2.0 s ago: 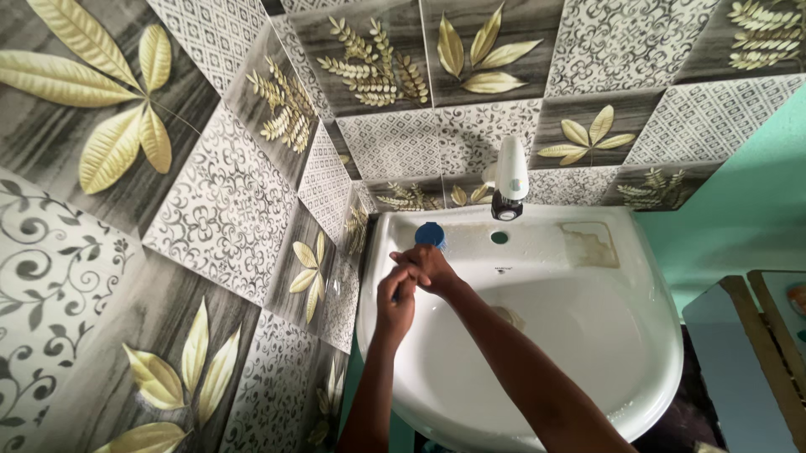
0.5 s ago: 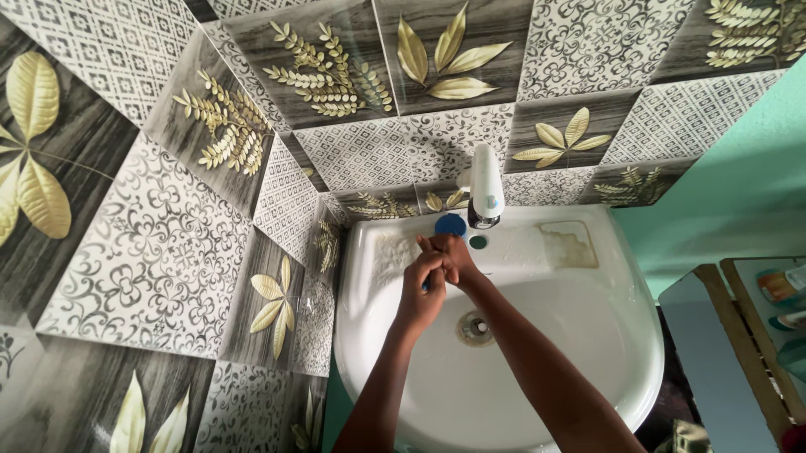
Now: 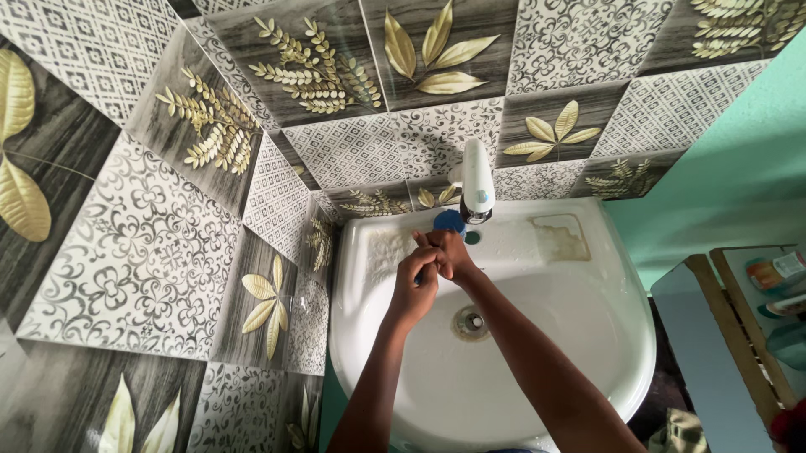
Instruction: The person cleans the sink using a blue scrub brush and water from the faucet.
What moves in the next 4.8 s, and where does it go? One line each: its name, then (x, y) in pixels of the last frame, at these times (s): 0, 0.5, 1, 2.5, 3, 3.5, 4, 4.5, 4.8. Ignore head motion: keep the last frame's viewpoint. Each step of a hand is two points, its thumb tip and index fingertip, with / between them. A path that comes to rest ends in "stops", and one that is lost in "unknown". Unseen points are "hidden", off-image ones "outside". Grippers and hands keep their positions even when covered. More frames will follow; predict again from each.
blue scrub brush: (448, 225) (468, 235) (507, 237) (569, 237) (578, 240) (588, 242) (590, 238) (588, 224) (599, 218)
left hand: (434, 259)/(444, 270) (451, 261)/(464, 279) (478, 264)/(491, 284) (537, 264)/(544, 277) (530, 259)/(538, 274) (532, 259)/(539, 272) (538, 266)/(550, 274) (530, 267)/(541, 268) (545, 283)/(556, 280)
right hand: (416, 241)/(431, 250) (432, 245)/(444, 259) (462, 244)/(476, 256) (518, 245)/(529, 258) (526, 240)/(528, 265) (528, 240)/(538, 255) (534, 240)/(542, 255) (528, 238)/(543, 253) (538, 243)/(557, 256)

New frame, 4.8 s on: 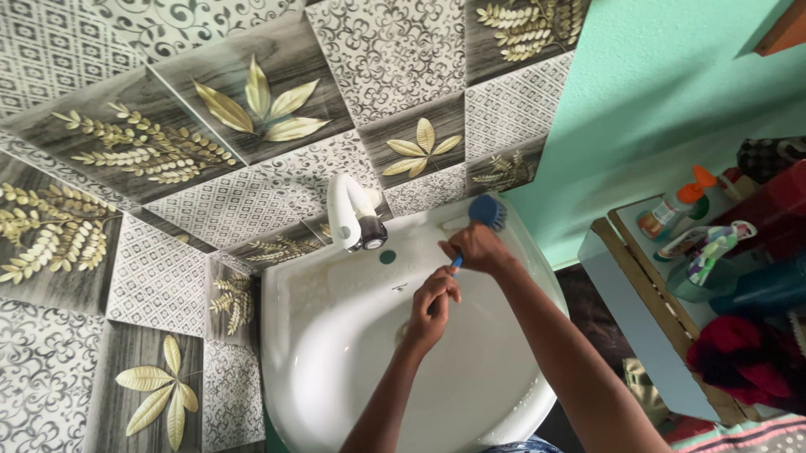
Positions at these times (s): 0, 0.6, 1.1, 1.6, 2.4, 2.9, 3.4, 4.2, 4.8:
blue scrub brush: (484, 211) (479, 205) (481, 220) (507, 256) (554, 302) (564, 312) (557, 308) (565, 345) (575, 333)
left hand: (444, 286)/(451, 282) (451, 268)/(461, 259) (451, 286)/(461, 287) (465, 326)/(481, 333) (496, 346)/(507, 359) (502, 348)/(509, 363) (502, 341)/(507, 360) (496, 358)/(502, 377) (515, 366)/(522, 384)
right hand: (441, 245)/(462, 253) (441, 232)/(458, 241) (441, 245)/(459, 254) (463, 271)/(478, 286) (505, 290)/(512, 315) (515, 296)/(517, 320) (508, 291)/(515, 315) (512, 318)/(512, 341) (519, 316)/(527, 334)

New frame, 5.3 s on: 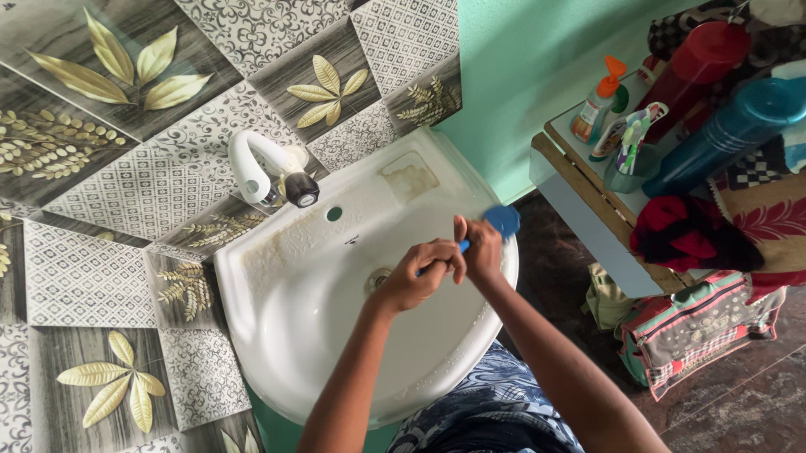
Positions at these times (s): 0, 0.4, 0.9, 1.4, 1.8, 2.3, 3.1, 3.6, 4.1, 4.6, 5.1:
blue scrub brush: (500, 223) (515, 244) (507, 244) (514, 265) (486, 204) (502, 240) (491, 182) (484, 158) (466, 140) (464, 130) (457, 121)
left hand: (446, 264)/(453, 280) (450, 269)/(462, 280) (436, 262)/(449, 272) (441, 253)/(445, 270) (442, 254)/(445, 266) (433, 258)/(435, 273) (505, 248)/(503, 257) (508, 226)/(509, 230) (474, 185)/(472, 197) (479, 182)/(479, 194) (472, 169)/(471, 183)
right hand: (457, 227)/(464, 232) (465, 233)/(472, 250) (456, 233)/(461, 241) (461, 254)/(465, 247) (442, 212)/(449, 220) (453, 232)/(463, 250) (467, 196)/(479, 213) (463, 174)/(472, 193) (437, 165)/(450, 173) (440, 152)/(452, 166) (433, 150)/(445, 158)

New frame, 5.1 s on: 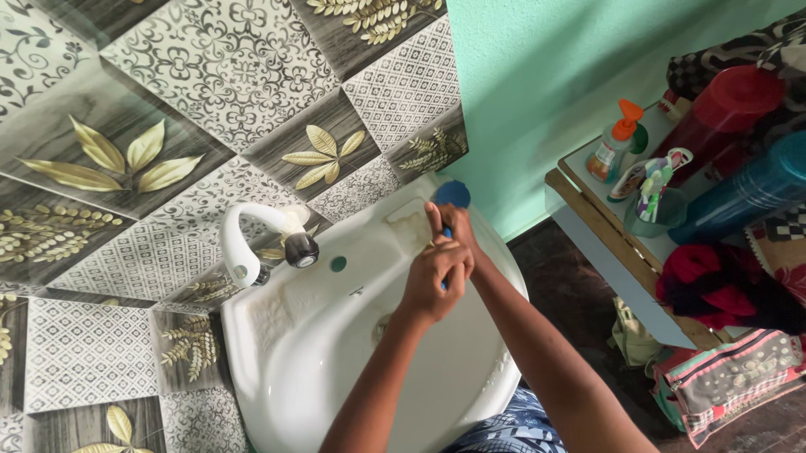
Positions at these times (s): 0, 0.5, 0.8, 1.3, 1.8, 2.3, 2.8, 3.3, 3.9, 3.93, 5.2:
blue scrub brush: (451, 198) (453, 195) (436, 183) (396, 224) (418, 230) (375, 237) (359, 240) (396, 222) (392, 219) (395, 222) (397, 232)
left hand: (460, 257)/(459, 271) (439, 254)/(439, 266) (408, 237)/(410, 250) (360, 279)/(364, 293) (365, 282)/(368, 297) (343, 287)/(350, 299) (317, 290)/(321, 305) (350, 272)/(355, 283) (342, 256)/(348, 271) (343, 255)/(349, 269) (334, 238)/(337, 251)
right hand: (430, 218)/(443, 224) (427, 213)/(441, 223) (398, 199)/(420, 215) (361, 237)/(380, 256) (377, 242)/(397, 258) (341, 254)/(363, 268) (326, 259)/(350, 268) (362, 236)/(381, 249) (384, 256)/(374, 236) (390, 250)/(376, 232) (424, 247)/(401, 230)

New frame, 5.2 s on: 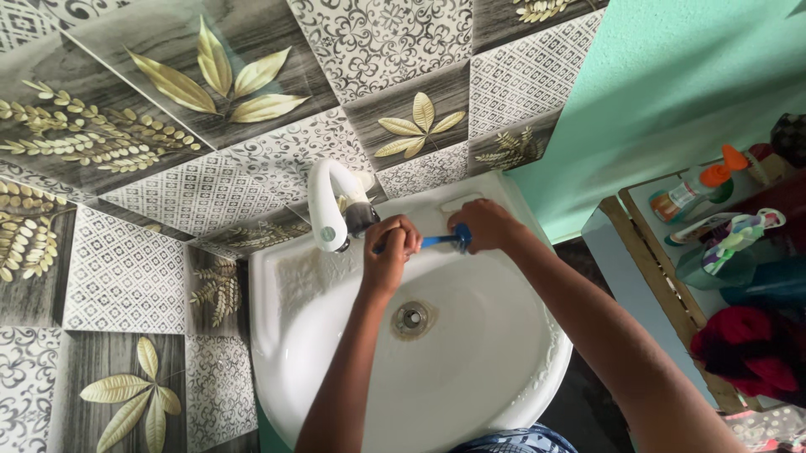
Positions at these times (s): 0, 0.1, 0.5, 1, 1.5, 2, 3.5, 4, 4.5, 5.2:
blue scrub brush: (461, 237) (463, 236) (459, 240) (466, 238) (463, 224) (458, 218) (458, 219) (459, 223) (456, 248) (467, 247)
left hand: (404, 234)/(408, 249) (405, 237)/(409, 250) (400, 234)/(404, 249) (396, 236)/(402, 251) (407, 240)/(413, 252) (410, 233)/(417, 245) (414, 243)/(418, 255) (405, 240)/(410, 253) (394, 238)/(400, 253) (390, 251)/(395, 263)
right hand: (475, 254)/(454, 232) (478, 255)/(456, 232) (471, 257)/(450, 234) (471, 256)/(457, 231) (456, 232)/(450, 221) (454, 229)/(448, 215) (450, 217)/(450, 203) (454, 224)/(450, 208) (445, 246)/(447, 234) (458, 248)/(459, 231)

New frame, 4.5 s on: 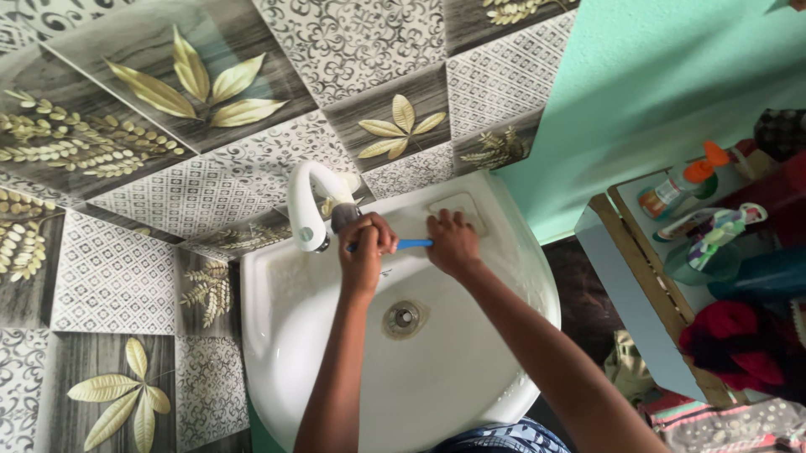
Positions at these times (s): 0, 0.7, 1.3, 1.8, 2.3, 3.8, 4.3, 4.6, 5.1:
blue scrub brush: (440, 242) (450, 241) (421, 221) (433, 227) (450, 236) (517, 307) (486, 378) (476, 341) (437, 389)
left hand: (376, 231)/(381, 245) (374, 244)/(378, 256) (378, 267)/(384, 279) (381, 277)/(385, 288) (380, 293)/(385, 303) (409, 315)/(410, 330) (369, 325)/(372, 336) (406, 338)/(408, 355) (370, 340)/(376, 355)
right hand: (431, 241)/(433, 230) (444, 243)/(445, 226) (379, 234)/(399, 246) (388, 243)/(411, 252) (401, 251)/(423, 262) (460, 287)/(472, 313) (419, 351)/(430, 359) (437, 343)/(434, 337) (405, 367)/(420, 385)

